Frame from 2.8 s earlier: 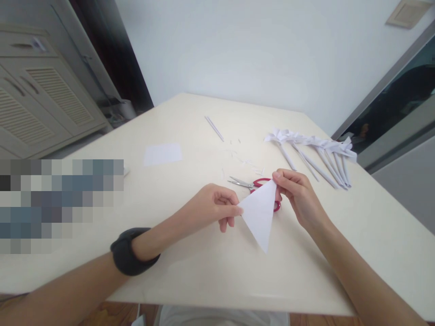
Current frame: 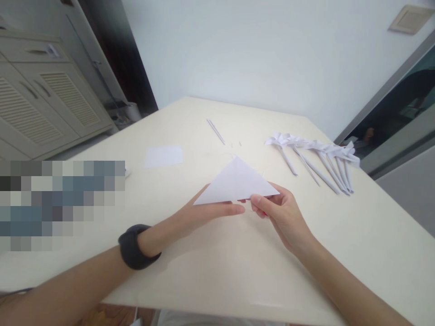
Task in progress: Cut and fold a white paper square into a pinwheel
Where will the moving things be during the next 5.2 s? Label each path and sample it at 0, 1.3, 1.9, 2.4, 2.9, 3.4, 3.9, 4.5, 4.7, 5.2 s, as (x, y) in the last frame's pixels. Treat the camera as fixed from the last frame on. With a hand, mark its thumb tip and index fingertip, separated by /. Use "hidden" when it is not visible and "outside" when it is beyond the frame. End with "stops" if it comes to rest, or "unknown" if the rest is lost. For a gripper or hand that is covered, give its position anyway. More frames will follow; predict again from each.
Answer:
white creased paper square: (237, 184) (249, 174) (246, 177) (243, 177) (234, 168) (231, 170) (207, 175) (194, 171) (190, 170) (186, 168)
red-handled scissors: (247, 199) (247, 199) (247, 199) (247, 199) (247, 199) (247, 199) (257, 196) (263, 191) (263, 191) (252, 211)
left hand: (245, 205)/(246, 195) (219, 170)/(219, 174) (240, 194)/(243, 194) (238, 190)/(240, 187) (230, 181)/(225, 191) (243, 197)/(243, 198) (240, 195)/(240, 204) (230, 193)/(231, 203) (227, 192)/(229, 201) (223, 189)/(228, 198)
right hand: (252, 196)/(255, 202) (252, 197)/(256, 206) (252, 197)/(255, 205) (250, 197)/(253, 202) (263, 188)/(267, 196) (255, 192)/(259, 201) (262, 199)/(257, 190) (265, 195)/(266, 194) (263, 197)/(260, 193) (247, 214)/(248, 222)

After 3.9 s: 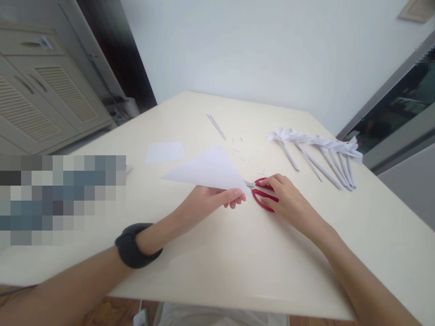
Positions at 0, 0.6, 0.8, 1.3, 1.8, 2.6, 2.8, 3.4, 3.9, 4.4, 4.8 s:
white creased paper square: (209, 170) (195, 166) (192, 164) (187, 163) (189, 166) (188, 168) (188, 167) (188, 167) (188, 167) (196, 169) (222, 184)
red-handled scissors: (258, 191) (265, 187) (264, 186) (253, 205) (249, 205) (249, 204) (249, 205) (250, 206) (251, 206) (258, 198) (257, 203)
left hand: (242, 190)/(243, 199) (232, 188)/(234, 198) (230, 187)/(232, 196) (225, 184)/(230, 193) (227, 187)/(232, 197) (227, 188)/(230, 198) (227, 187)/(231, 198) (227, 188)/(230, 197) (227, 187)/(229, 197) (231, 191)/(234, 202) (243, 217)/(244, 227)
right hand: (264, 194)/(259, 186) (267, 191)/(268, 189) (265, 192)/(262, 188) (251, 209)/(250, 217) (248, 210)/(251, 220) (247, 207)/(254, 220) (247, 208)/(254, 220) (244, 209)/(256, 218) (243, 214)/(252, 221) (249, 202)/(258, 216) (253, 200)/(254, 200)

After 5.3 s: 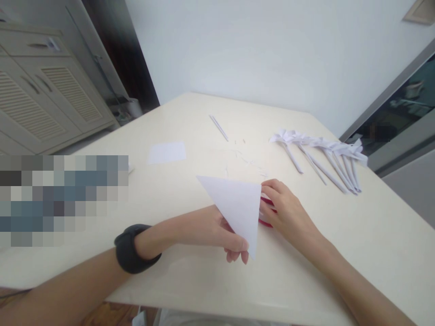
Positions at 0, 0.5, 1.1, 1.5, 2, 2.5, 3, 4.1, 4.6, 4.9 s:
white creased paper square: (238, 205) (239, 206) (244, 184) (245, 190) (249, 183) (252, 178) (242, 185) (240, 185) (248, 199) (256, 190)
left hand: (247, 250)/(250, 264) (248, 247)/(252, 259) (248, 194)/(248, 184) (256, 217)/(253, 187) (251, 208)/(254, 180) (241, 180)/(254, 181) (243, 183)/(244, 176) (240, 192)/(256, 172) (247, 206)/(253, 192) (247, 200)/(249, 198)
right hand: (261, 199)/(255, 201) (261, 197)/(264, 209) (259, 201)/(258, 207) (256, 203)/(267, 211) (257, 197)/(268, 207) (260, 193)/(264, 202) (259, 196)/(255, 191) (267, 201)/(245, 184) (250, 205)/(250, 197) (256, 198)/(257, 201)

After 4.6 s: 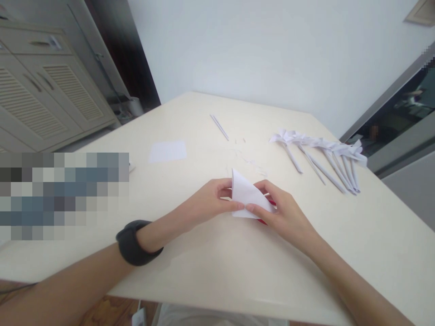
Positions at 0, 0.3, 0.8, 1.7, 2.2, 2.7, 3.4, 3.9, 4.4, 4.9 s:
white creased paper square: (247, 197) (256, 189) (256, 190) (255, 201) (254, 198) (266, 197) (258, 201) (266, 196) (266, 194) (257, 193)
left hand: (247, 205)/(253, 191) (247, 199)/(249, 197) (246, 201)/(243, 201) (246, 191)/(249, 181) (246, 191)/(244, 183) (240, 189)/(242, 192) (241, 202)/(252, 206) (248, 201)/(251, 201) (250, 201)/(247, 202) (236, 182)/(232, 189)
right hand: (250, 204)/(250, 196) (256, 197)/(257, 200) (257, 195)/(256, 200) (251, 201)/(250, 199) (250, 201)/(250, 197) (258, 203)/(254, 192) (252, 202)/(250, 192) (257, 196)/(260, 184) (255, 196)/(259, 183) (260, 188)/(263, 191)

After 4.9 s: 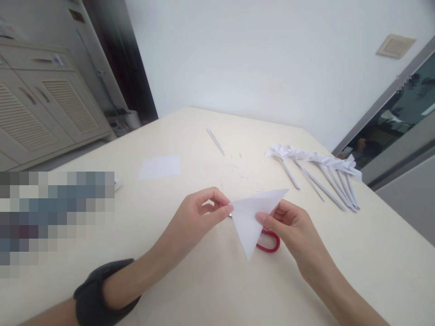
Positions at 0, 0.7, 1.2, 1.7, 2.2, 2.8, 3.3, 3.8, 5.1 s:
white creased paper square: (254, 217) (248, 205) (252, 220) (235, 231) (234, 236) (234, 242) (228, 237) (223, 239) (224, 241)
red-handled scissors: (264, 237) (264, 237) (264, 237) (264, 237) (264, 237) (257, 211) (264, 230) (257, 233) (257, 234)
left hand: (232, 206)/(226, 214) (228, 196)/(223, 206) (233, 208)/(224, 217) (231, 204)/(227, 211) (234, 210)/(231, 216) (237, 215)/(231, 219) (234, 211)/(228, 215) (229, 209)/(209, 202) (230, 211)/(208, 206)
right hand: (258, 212)/(261, 215) (241, 231)/(243, 237) (266, 205)/(268, 214) (261, 226)/(271, 232) (271, 218)/(268, 217) (265, 223)/(264, 220) (256, 238)/(264, 241) (251, 242)/(261, 253) (244, 243)/(255, 250)

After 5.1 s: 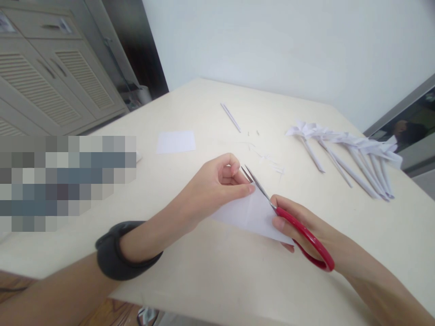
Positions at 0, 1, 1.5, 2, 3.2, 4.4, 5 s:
white creased paper square: (250, 216) (253, 203) (253, 197) (252, 191) (258, 204) (257, 199) (265, 198)
left hand: (256, 187)/(233, 180) (254, 190)/(253, 190) unknown

